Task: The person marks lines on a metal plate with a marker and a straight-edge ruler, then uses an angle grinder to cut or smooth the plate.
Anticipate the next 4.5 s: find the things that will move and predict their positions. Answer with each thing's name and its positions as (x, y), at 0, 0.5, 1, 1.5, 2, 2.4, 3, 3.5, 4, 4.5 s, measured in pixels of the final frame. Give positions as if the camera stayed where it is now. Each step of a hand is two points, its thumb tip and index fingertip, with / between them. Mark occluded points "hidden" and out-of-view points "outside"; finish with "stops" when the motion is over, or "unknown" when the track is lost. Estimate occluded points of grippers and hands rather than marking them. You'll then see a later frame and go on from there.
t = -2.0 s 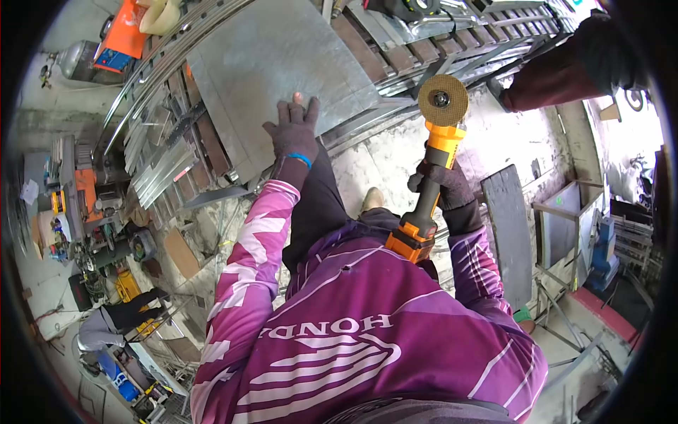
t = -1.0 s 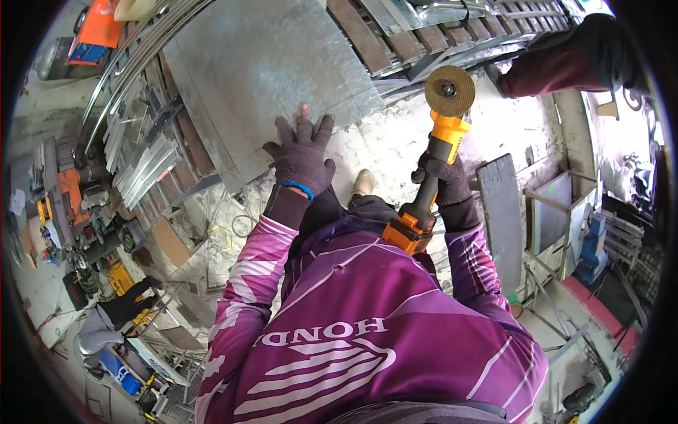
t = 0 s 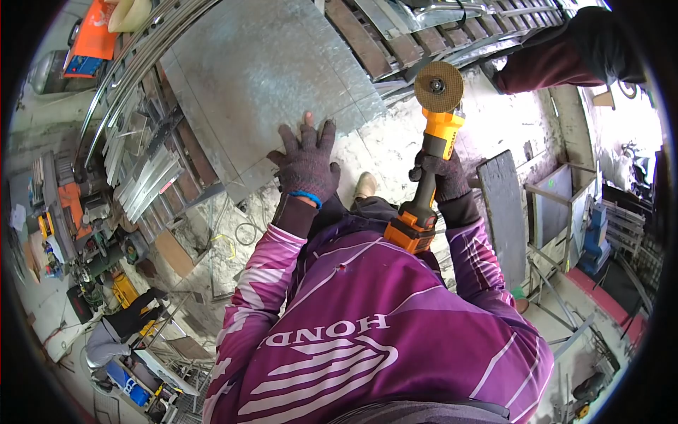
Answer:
yellow cordless angle grinder: (433, 158) (427, 155) (431, 156) (430, 155) (429, 155) (426, 154) (436, 157) (433, 132) (414, 146) (400, 132)
left hand: (331, 165)/(328, 124) (331, 162)/(327, 124) (330, 162)/(326, 124) (329, 162)/(322, 127) (330, 163)/(322, 127) (330, 164)/(324, 126) (394, 202)/(385, 159) (411, 219)/(404, 176) (389, 231)/(402, 189) (410, 193)/(408, 179)
right hand: (425, 162)/(424, 147) (418, 161)/(420, 144) (422, 162)/(422, 145) (420, 162)/(420, 145) (421, 161)/(421, 144) (419, 159)/(420, 144) (425, 162)/(429, 142) (477, 125)/(430, 104) (453, 125)/(409, 96) (419, 144)/(406, 88)

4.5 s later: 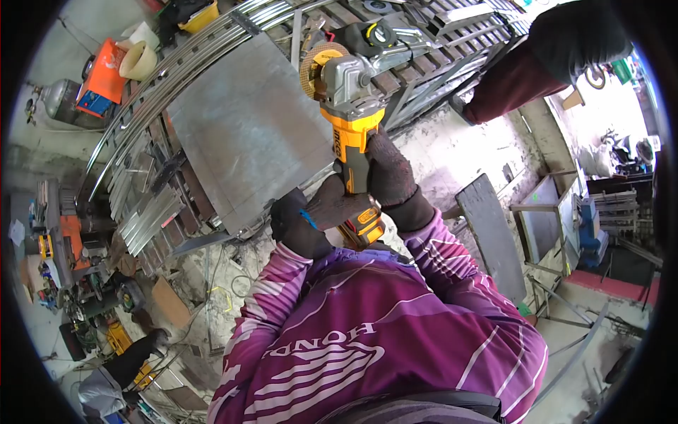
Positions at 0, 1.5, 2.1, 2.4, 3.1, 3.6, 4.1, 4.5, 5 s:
yellow cordless angle grinder: (353, 148) (393, 173) (389, 169) (391, 157) (397, 160) (409, 179) (404, 188) (399, 194) (399, 195)
square grey metal plate: (252, 129) (252, 129) (252, 129) (252, 129) (252, 129) (253, 140) (261, 145) (260, 147) (262, 150)
left hand: (372, 200)/(370, 192) (396, 222)/(375, 216) (393, 213)/(376, 205) (386, 204)/(369, 188) (367, 216)/(354, 173) (291, 188)/(297, 158) (273, 138)/(261, 119) (272, 132)/(259, 115) (265, 120)/(256, 107)
right hand: (360, 147)/(351, 114) (419, 153)/(383, 148) (405, 151)/(376, 149) (368, 165)/(385, 142) (387, 165)/(393, 147) (399, 190)/(408, 165) (395, 203)/(398, 176) (389, 208)/(394, 179) (392, 210)/(394, 183)

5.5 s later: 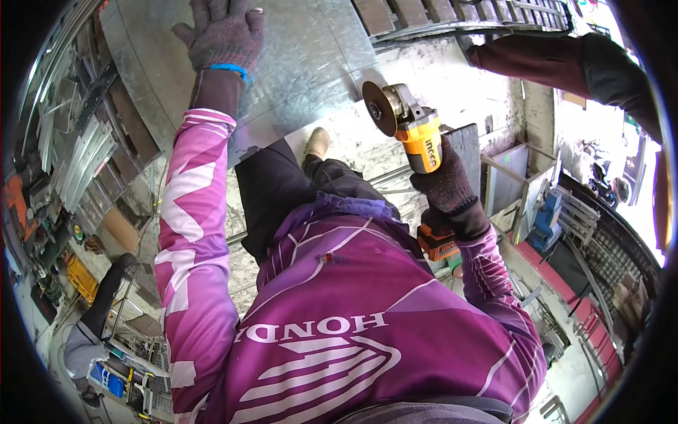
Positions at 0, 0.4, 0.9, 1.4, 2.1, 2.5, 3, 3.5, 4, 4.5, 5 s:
yellow cordless angle grinder: (426, 161) (425, 160) (425, 159) (426, 157) (425, 157) (425, 157) (424, 151) (423, 145) (422, 139) (421, 133) (418, 126)

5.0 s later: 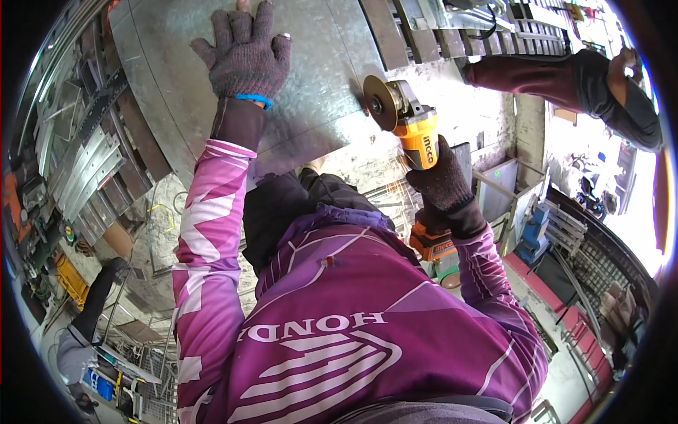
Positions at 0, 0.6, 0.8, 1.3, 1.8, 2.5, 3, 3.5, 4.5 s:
yellow cordless angle grinder: (423, 157) (422, 151) (422, 148) (421, 142) (419, 136) (417, 125) (415, 117) (413, 109) (407, 89)
square grey metal plate: (249, 81) (249, 79) (249, 79) (248, 79) (247, 79) (246, 77) (246, 74) (246, 73) (239, 62)
right hand: (409, 175)/(422, 145) (408, 169)/(420, 139) (407, 166)/(420, 136) (408, 159)/(417, 129) (405, 152)/(417, 124) (403, 141)/(415, 114) (403, 132)/(412, 102) (397, 125)/(408, 96) (393, 103)/(400, 80)

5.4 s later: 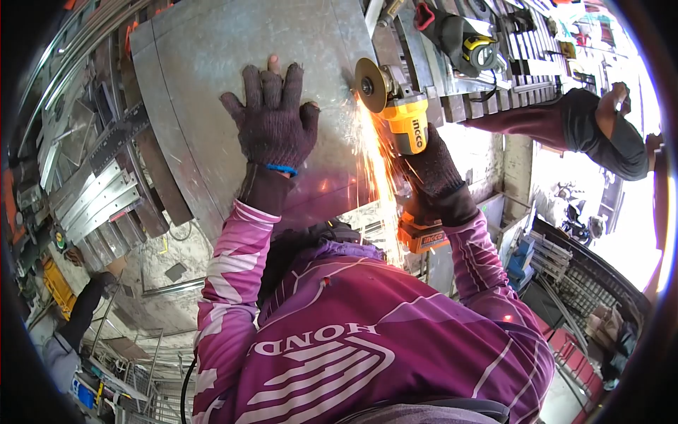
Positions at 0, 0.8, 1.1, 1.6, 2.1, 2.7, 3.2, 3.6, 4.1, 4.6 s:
yellow cordless angle grinder: (411, 142) (408, 129) (408, 126) (406, 120) (405, 113) (404, 104) (402, 98) (401, 91) (400, 84) (398, 77)
square grey metal plate: (264, 110) (261, 103) (261, 102) (261, 101) stops
right hand: (398, 158)/(404, 130) (396, 148)/(401, 115) (395, 143)/(402, 112) (392, 137)/(398, 108) (392, 127)/(401, 102) (387, 119)/(396, 95) (390, 111)/(397, 88) (389, 107)/(397, 84) (383, 102)/(396, 74) (382, 96)/(395, 74)

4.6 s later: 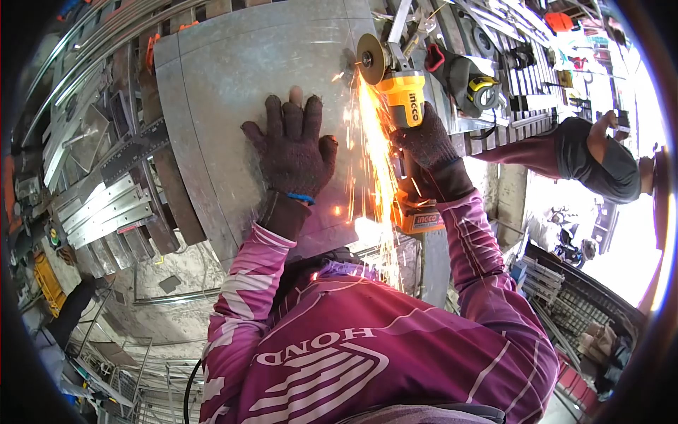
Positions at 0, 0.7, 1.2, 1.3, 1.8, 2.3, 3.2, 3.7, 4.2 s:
yellow cordless angle grinder: (407, 118) (406, 107) (404, 98) (404, 97) (403, 90) (402, 84) (401, 70) (399, 65) (397, 56)
right hand: (392, 135)/(405, 114) (391, 124)/(403, 104) (390, 116)/(398, 92) (390, 115)/(399, 91) (389, 109)/(397, 85) (389, 98)/(398, 76) (383, 90)/(391, 67) (385, 80)/(391, 63) (382, 71)/(385, 54)

